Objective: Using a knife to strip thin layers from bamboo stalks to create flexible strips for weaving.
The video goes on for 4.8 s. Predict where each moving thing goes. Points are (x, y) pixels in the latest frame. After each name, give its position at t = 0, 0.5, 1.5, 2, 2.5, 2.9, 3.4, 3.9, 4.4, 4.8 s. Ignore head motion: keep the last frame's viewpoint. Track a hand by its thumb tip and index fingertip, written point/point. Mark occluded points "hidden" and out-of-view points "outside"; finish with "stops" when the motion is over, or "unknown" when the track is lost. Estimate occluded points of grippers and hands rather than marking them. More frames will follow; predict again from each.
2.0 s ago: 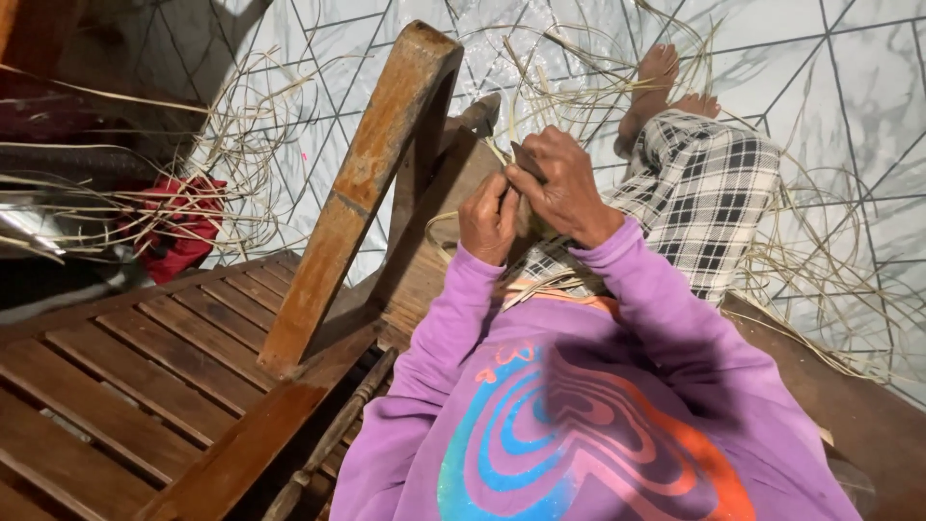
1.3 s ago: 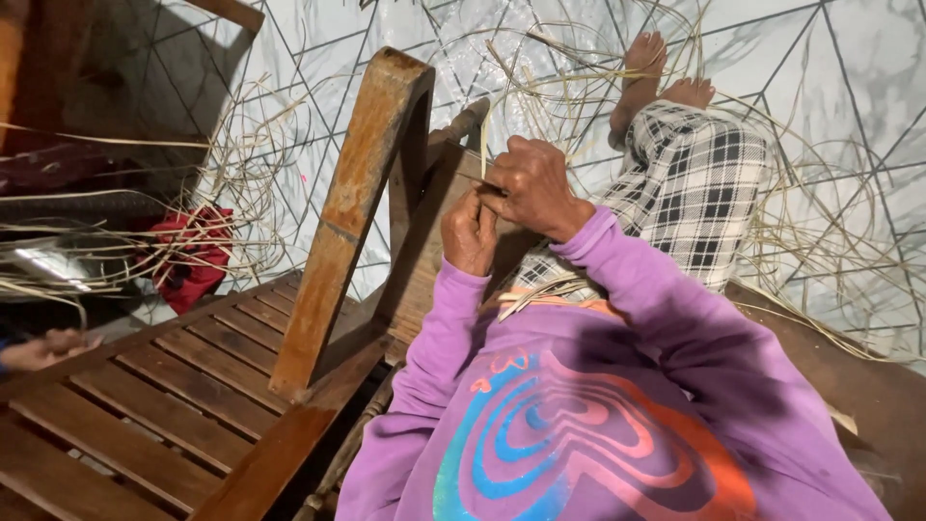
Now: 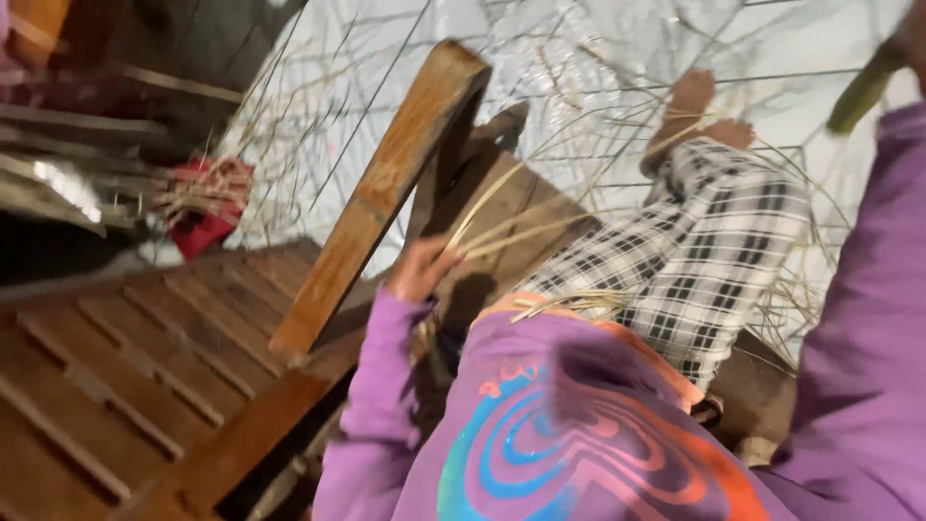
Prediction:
knife with yellow-green handle: (883, 72) (513, 179) (501, 199) (572, 149) (669, 96) (688, 92) (541, 216) (495, 205) (492, 197) (543, 148)
long pale bamboo strip: (492, 217) (495, 215) (487, 221) (509, 216) (491, 229) (474, 175) (493, 196) (477, 213) (477, 217) (490, 209)
left hand: (463, 256)/(456, 272) (498, 217)/(489, 234) (491, 227)/(488, 249) (480, 273)/(470, 294) (405, 321)/(403, 343) (465, 211)/(471, 208) (490, 207)/(483, 213) (479, 221)/(480, 212) (480, 225)/(476, 247) (463, 269)/(456, 292)
right hand: (800, 52)/(826, 14) (489, 175)/(503, 177) (473, 189)/(504, 205) (551, 113)/(567, 125) (664, 48)/(677, 64) (678, 40)/(677, 76) (510, 205)/(509, 207) (472, 196)/(477, 203) (466, 195)/(490, 202) (514, 125)/(539, 138)

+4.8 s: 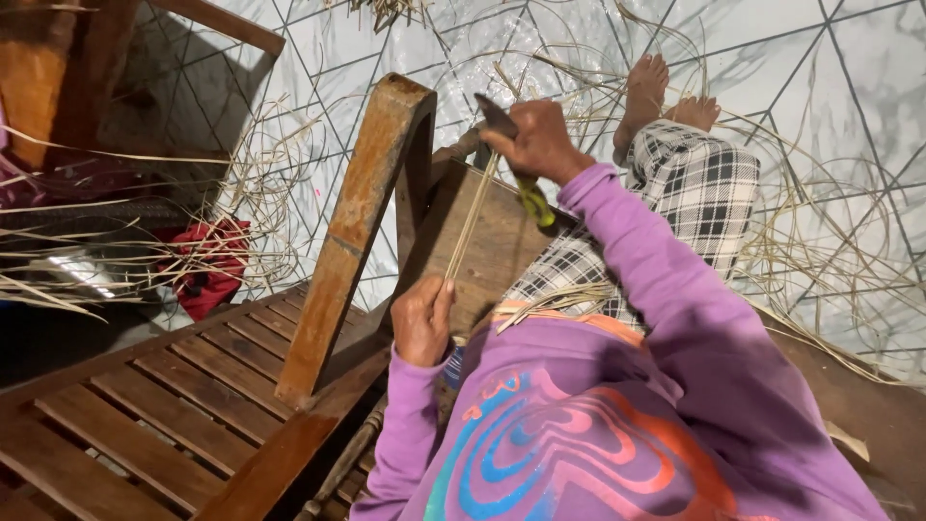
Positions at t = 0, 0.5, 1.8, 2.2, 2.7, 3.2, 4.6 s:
knife with yellow-green handle: (514, 152) (587, 70) (631, 120) (629, 131) (638, 130) (716, 265) (800, 9)
long pale bamboo strip: (470, 220) (477, 212) (537, 175) (561, 140) (598, 64) (661, 214) (553, 95)
bundle of thin bamboo strips: (550, 302) (550, 302) (570, 260) (484, 180) (459, 215) (471, 288) (534, 275)
left hand: (450, 283)/(448, 307) (411, 322)/(410, 344) (588, 223)/(586, 222) (526, 101)/(543, 100) (591, 63)/(601, 56) (539, 182)/(548, 181) (564, 227)/(566, 227)
right hand: (481, 135)/(509, 143) (556, 43)/(588, 51) (606, 99)/(635, 132) (580, 104)/(604, 119) (626, 55)/(637, 4) (698, 201)/(685, 199) outside/(780, 16)

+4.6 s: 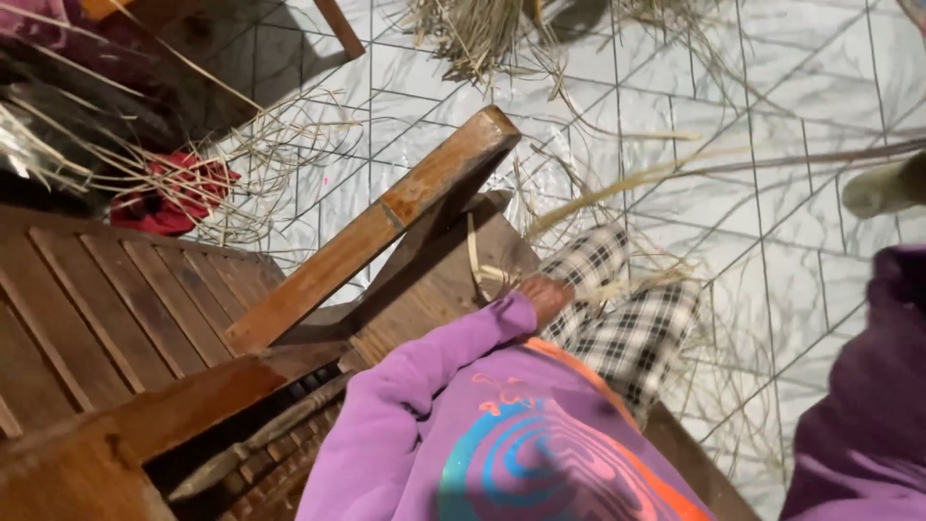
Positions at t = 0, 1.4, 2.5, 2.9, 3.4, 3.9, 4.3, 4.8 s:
knife with yellow-green handle: (890, 185) (586, 274) (568, 260) (557, 236) (564, 204) (535, 208) (561, 186) (592, 176)
long pale bamboo strip: hidden (463, 321) (452, 325) (472, 314) (495, 247) (475, 250) (462, 279) (453, 286)
bundle of thin bamboo strips: (608, 289) (580, 323) (528, 352) stops
left hand: (561, 302)/(562, 303) (550, 336)/(550, 331) (572, 344)/(564, 332) (536, 250)/(537, 249) (529, 194)/(537, 207) (513, 209)/(512, 234) (498, 268)/(494, 301) (463, 310)/(465, 332)
right hand: (862, 166)/(875, 184) (555, 255)/(582, 279) (539, 251)/(572, 275) (529, 228)/(561, 252) (534, 177)/(564, 208) (499, 176)/(529, 191) (533, 152)/(556, 170) (582, 135)/(588, 148)

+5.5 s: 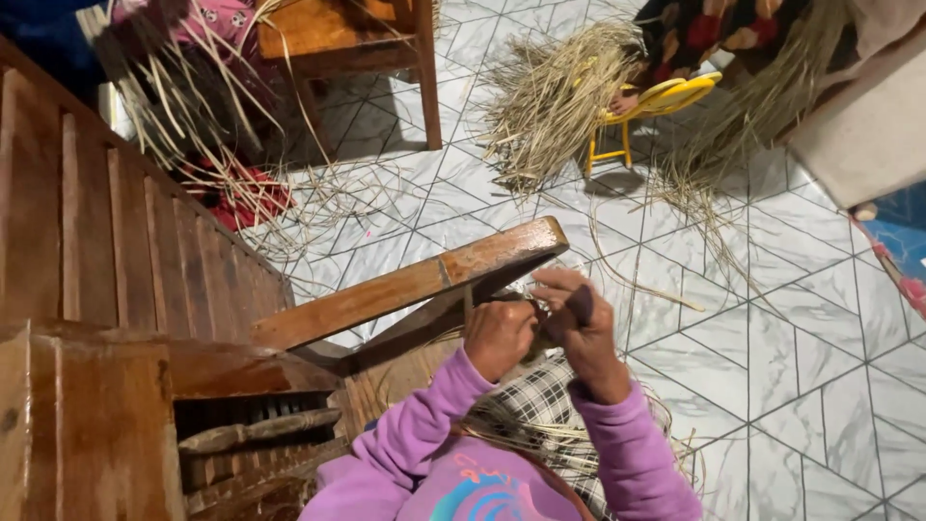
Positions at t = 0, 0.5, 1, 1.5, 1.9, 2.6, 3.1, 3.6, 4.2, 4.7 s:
knife with yellow-green handle: (574, 308) (559, 295) (568, 288) (519, 313) (493, 335) (549, 317) (638, 332) (563, 336) (530, 334) (590, 323)
long pale bamboo strip: (538, 305) (529, 296) (542, 291) (500, 309) (481, 324) (498, 337) (516, 331) (516, 307) (510, 329) (527, 343)
left hand: (533, 317)/(521, 327) (521, 314)/(518, 320) (537, 312)/(538, 316) (494, 335)/(496, 336) (476, 335)/(476, 339) (475, 357)/(459, 376) (406, 354)/(393, 376) (501, 312)/(508, 288) (510, 338)/(503, 355) (482, 384)/(468, 403)
right hand: (552, 297)/(535, 302) (530, 290)/(523, 295) (543, 281)/(557, 304) (494, 299)/(516, 324) (473, 307)/(494, 338) (541, 278)/(554, 305) (648, 293)/(643, 314) (546, 301)/(570, 321) (510, 305)/(533, 326) (592, 282)/(594, 299)

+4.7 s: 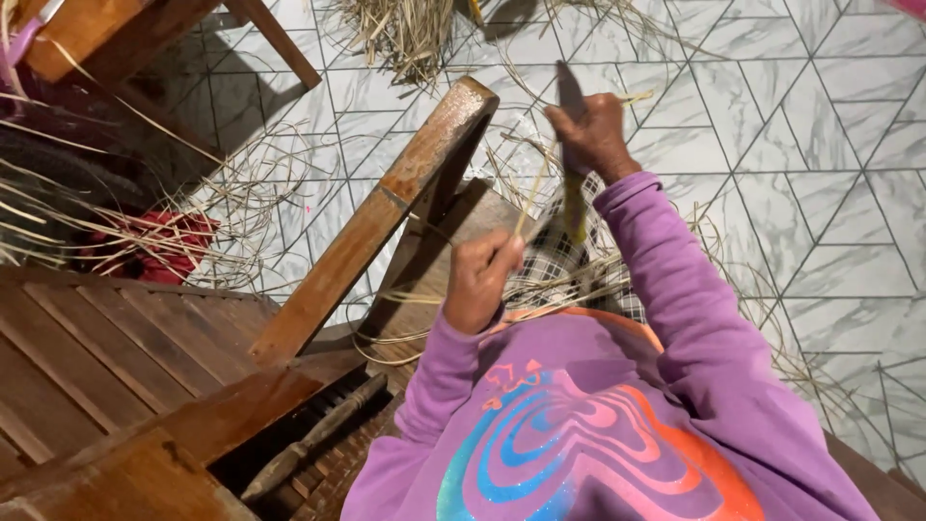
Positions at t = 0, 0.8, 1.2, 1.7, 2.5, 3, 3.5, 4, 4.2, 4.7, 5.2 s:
knife with yellow-green handle: (573, 148) (612, 147) (509, 202) (569, 232) (792, 220) (572, 218) (529, 225) (605, 165) (664, 126) (498, 206) (589, 144)
long pale bamboo strip: (532, 195) (476, 185) (484, 198) (546, 239) (519, 227) (527, 220) (506, 224) (531, 197) (540, 168) (483, 206) (522, 181)
left hand: (520, 246)/(518, 269) (474, 200)/(484, 221) (489, 229)/(490, 233) (549, 247)/(544, 271) (505, 242)/(503, 258) (524, 229)/(527, 247) (513, 233)/(515, 250) (484, 231)/(486, 246) (462, 230)/(461, 242) (488, 220)/(492, 225) (474, 221)/(476, 229)
right hand: (553, 109)/(564, 124) (600, 111)/(602, 144) (478, 193)/(492, 209) (545, 212)/(571, 228) (784, 182)/(804, 204) (555, 206)/(555, 185) (502, 208)/(519, 237) (592, 136)/(595, 141) (647, 89)/(652, 103) (480, 194)/(467, 204) (566, 117)/(572, 138)

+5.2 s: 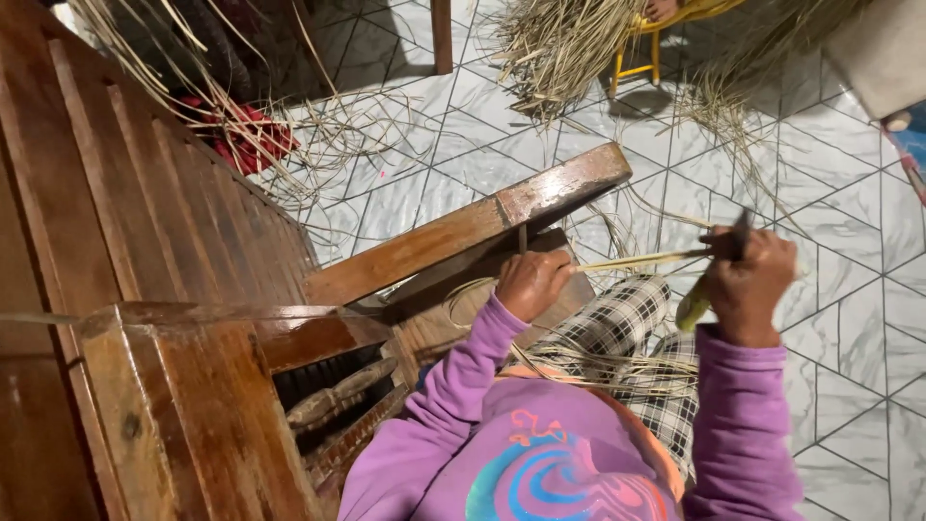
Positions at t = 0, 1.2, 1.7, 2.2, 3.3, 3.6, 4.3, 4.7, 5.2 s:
knife with yellow-green handle: (719, 265) (621, 295) (837, 326) hidden (815, 300) (809, 313) (783, 358) (772, 377) (732, 360)
long pale bamboo strip: (637, 260) (613, 273) (699, 280) hidden (805, 269) (810, 292) hidden hidden hidden
left hand: (572, 269)/(566, 276) (599, 283)/(612, 275) (571, 268)/(570, 259) (593, 212)/(591, 219) (763, 280)/(767, 277) (753, 298)/(769, 296) (606, 255)/(613, 254) (617, 258)/(622, 253) (573, 262)/(571, 262)
right hand: (712, 231)/(705, 250) (631, 261)/(624, 269) (906, 287)/(865, 300) unknown

